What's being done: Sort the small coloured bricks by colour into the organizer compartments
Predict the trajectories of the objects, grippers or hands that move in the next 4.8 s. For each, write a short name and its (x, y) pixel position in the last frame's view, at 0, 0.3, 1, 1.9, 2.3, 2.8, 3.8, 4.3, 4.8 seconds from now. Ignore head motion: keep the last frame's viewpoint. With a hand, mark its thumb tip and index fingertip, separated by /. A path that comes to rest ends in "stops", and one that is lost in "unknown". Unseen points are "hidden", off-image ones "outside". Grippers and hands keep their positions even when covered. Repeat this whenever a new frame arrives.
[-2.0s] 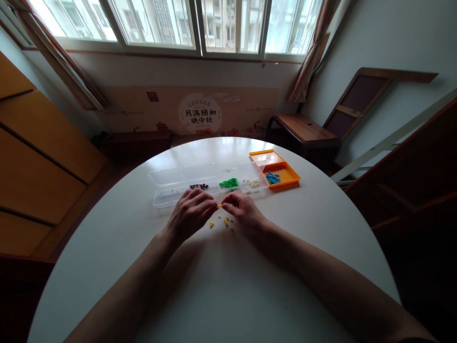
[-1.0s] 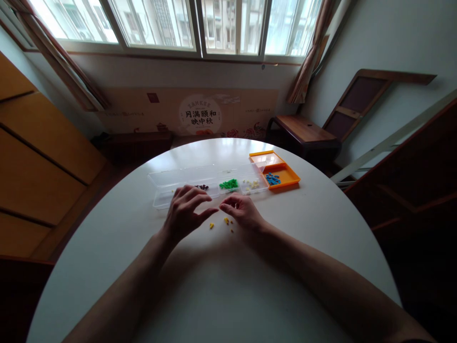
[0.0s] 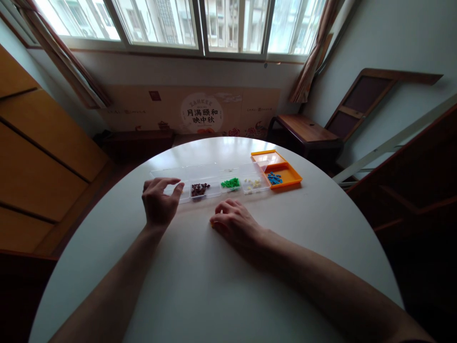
small yellow brick: (209, 225) (209, 225) (209, 225) (214, 219) (216, 216) (218, 202) (218, 206) stops
left hand: (182, 183)/(180, 182) (186, 184)/(185, 183) (216, 206)/(215, 204) (181, 182)/(180, 182) (194, 189)/(194, 186) (215, 206)/(217, 205) (215, 208)/(210, 204) (217, 216)/(217, 209) (214, 211)/(215, 211)
right hand: (213, 224)/(212, 225) (213, 224)/(214, 226) (219, 199)/(218, 201) (217, 223)/(214, 224) (217, 217)/(217, 218) (220, 203)/(222, 207) (220, 205)/(221, 206) stops

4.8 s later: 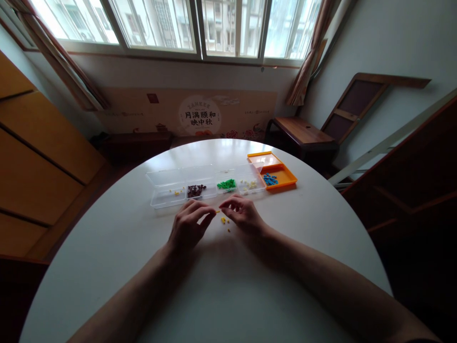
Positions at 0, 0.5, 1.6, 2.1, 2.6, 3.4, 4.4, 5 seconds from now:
small yellow brick: (218, 210) hidden (162, 195) stops
small yellow brick: (223, 220) (223, 220) hidden hidden (220, 218) (188, 198) hidden hidden
small yellow brick: (224, 223) (224, 223) (224, 223) (224, 223) (224, 223) (224, 223) hidden (215, 217)
left hand: (214, 213)/(215, 213) (172, 190)/(169, 191) (219, 223)/(221, 223) (219, 222)/(220, 223) (218, 218)/(219, 219) (188, 199)/(187, 200) (201, 207)/(201, 206) (214, 219)/(213, 221)
right hand: (222, 210)/(219, 209) (233, 220)/(223, 213) (222, 220)/(220, 218) (221, 220)/(221, 216) (223, 220)/(223, 218) (234, 218)/(227, 215) (225, 219)/(223, 222) (219, 214)/(218, 218)

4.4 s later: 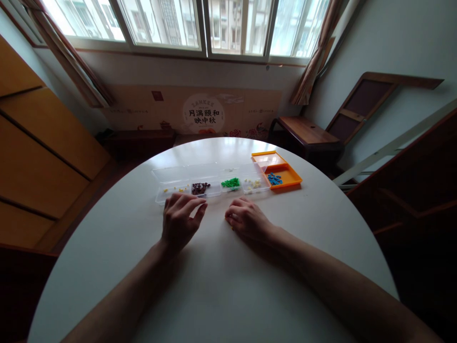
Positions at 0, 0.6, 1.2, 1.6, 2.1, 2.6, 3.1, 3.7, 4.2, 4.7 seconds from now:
small yellow brick: hidden (220, 215) (213, 211) (185, 194) hidden hidden hidden hidden hidden hidden
small yellow brick: (234, 219) (234, 219) (234, 219) (231, 218) (227, 217) (224, 216) (195, 200) hidden hidden hidden
left hand: (205, 204)/(206, 204) (218, 217)/(217, 218) (211, 211)/(211, 214) (182, 193)/(180, 194) (208, 209)/(208, 210) (220, 218)/(222, 220) (195, 200)/(194, 201) (189, 195)/(188, 195) (219, 219)/(220, 221) (217, 218)/(218, 221)
right hand: (229, 217)/(227, 220) (223, 213)/(222, 216) (235, 212)/(230, 212) (237, 219)/(232, 219) (235, 216)/(234, 218) (226, 217)/(225, 219) (232, 222)/(230, 221) (234, 228)/(233, 230) (233, 229)/(231, 229) (232, 231)/(228, 230)

